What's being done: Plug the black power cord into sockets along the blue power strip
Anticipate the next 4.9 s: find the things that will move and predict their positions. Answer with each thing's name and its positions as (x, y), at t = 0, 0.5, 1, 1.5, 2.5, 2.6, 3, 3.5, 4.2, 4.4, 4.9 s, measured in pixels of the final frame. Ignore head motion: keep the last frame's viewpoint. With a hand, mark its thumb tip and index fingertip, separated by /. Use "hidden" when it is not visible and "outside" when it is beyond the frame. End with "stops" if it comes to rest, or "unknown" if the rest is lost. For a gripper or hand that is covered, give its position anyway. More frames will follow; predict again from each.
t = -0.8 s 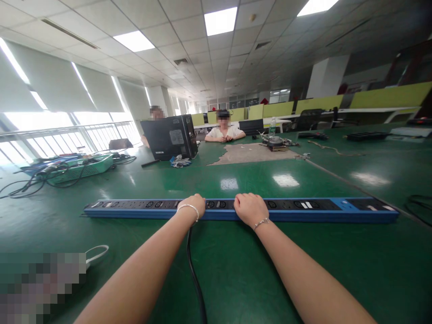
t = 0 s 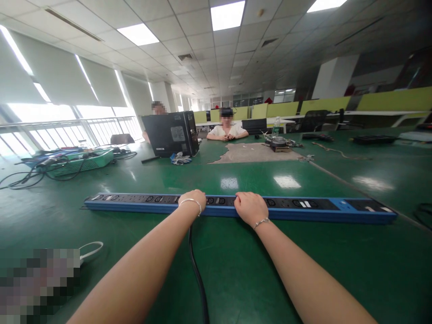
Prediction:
black power cord: (194, 265) (195, 266) (196, 266) (143, 261) (143, 264) (144, 265) (144, 265) (145, 265) (150, 269) stops
left hand: (204, 195)/(200, 200) (204, 194)/(199, 199) (204, 191)/(199, 196) (163, 178)/(155, 182) (169, 189)/(163, 192) (170, 189)/(163, 191) (169, 189)/(162, 192) (169, 191)/(163, 194) stops

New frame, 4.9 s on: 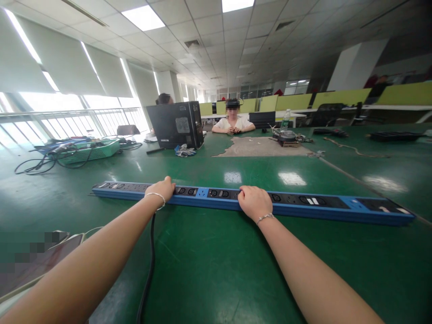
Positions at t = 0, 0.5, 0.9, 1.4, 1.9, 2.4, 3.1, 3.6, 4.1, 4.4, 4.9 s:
black power cord: (153, 256) (153, 255) (154, 252) (152, 240) (146, 232) (176, 245) (177, 248) (179, 256) (180, 257) (181, 258) (187, 249)
left hand: (174, 183)/(169, 186) (174, 183)/(169, 186) (175, 183)/(169, 186) (174, 183)/(168, 188) (171, 162)/(163, 169) (202, 182)/(198, 187) (202, 185)/(197, 185) (204, 186)/(200, 187) (202, 187)/(202, 188) (202, 187)/(202, 187) (204, 173)/(198, 175)
right hand: (243, 192)/(240, 191) (243, 192)/(240, 191) (243, 192)/(241, 192) (242, 193)/(241, 192) (243, 193)/(241, 192) (243, 192)/(241, 192) (243, 193)/(241, 192) (243, 193)/(241, 192) (242, 192)/(240, 191) (261, 192)/(258, 191) (267, 193)/(262, 192)

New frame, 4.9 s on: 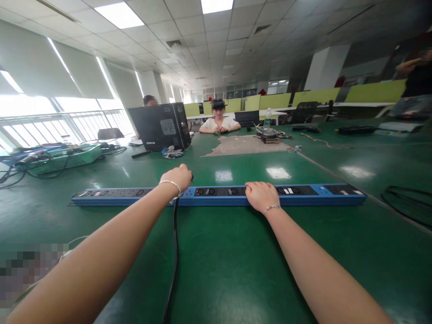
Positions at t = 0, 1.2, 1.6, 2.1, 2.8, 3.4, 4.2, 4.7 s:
black power cord: (177, 248) (204, 249) (205, 253) (206, 242) (206, 235) (208, 237) (297, 251) (294, 253)
left hand: (191, 173)/(185, 175) (223, 185)/(220, 184) (226, 186)/(224, 185) (224, 184)/(221, 190) (207, 188)/(209, 188) stops
right hand: (251, 188)/(247, 187) (250, 188)/(246, 188) (250, 188)/(247, 187) (233, 194)/(227, 183) (220, 190)/(222, 190) (220, 193)/(221, 186) (275, 184)/(274, 180) (271, 188)/(270, 184)

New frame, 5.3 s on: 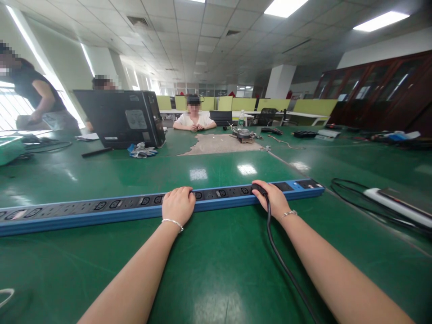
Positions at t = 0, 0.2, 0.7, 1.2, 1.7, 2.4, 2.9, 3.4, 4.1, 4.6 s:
black power cord: (275, 249) (275, 248) (274, 245) (309, 241) (314, 244) (313, 245) (313, 244) (323, 241) stops
right hand: (255, 190)/(252, 184) (255, 190)/(251, 184) (253, 190)/(253, 183) (290, 179)/(289, 176) (289, 182)/(289, 179) (285, 185)/(283, 181) (286, 186)/(286, 181) (300, 179)/(300, 175) (299, 181)/(298, 178) (295, 184)/(296, 180)

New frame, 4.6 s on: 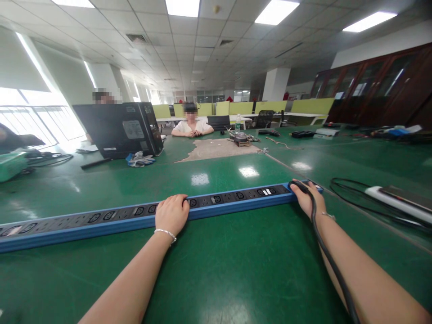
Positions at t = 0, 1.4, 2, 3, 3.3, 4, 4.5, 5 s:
black power cord: (325, 248) hidden (314, 246) (311, 253) (308, 247) (285, 247) (284, 248) (275, 252)

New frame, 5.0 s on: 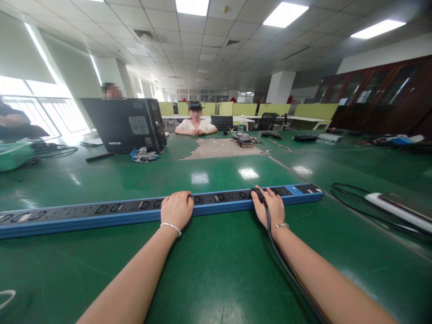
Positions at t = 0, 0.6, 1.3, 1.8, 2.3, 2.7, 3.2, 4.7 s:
black power cord: (276, 251) (278, 251) (277, 249) (277, 250) (256, 251) (227, 251) (214, 255) (211, 257)
left hand: (189, 198)/(191, 195) (192, 198)/(193, 194) (203, 202)/(200, 194) (206, 205)/(199, 194) (207, 206)/(199, 194) (205, 206)/(200, 195) (204, 204)/(200, 196) (210, 204)/(213, 194)
right hand: (254, 194)/(256, 188) (254, 194)/(255, 188) (253, 194)/(255, 189) (254, 192)/(254, 188) (227, 194)/(225, 191) (208, 191)/(207, 192) (206, 195)/(210, 189) (214, 206)/(211, 191)

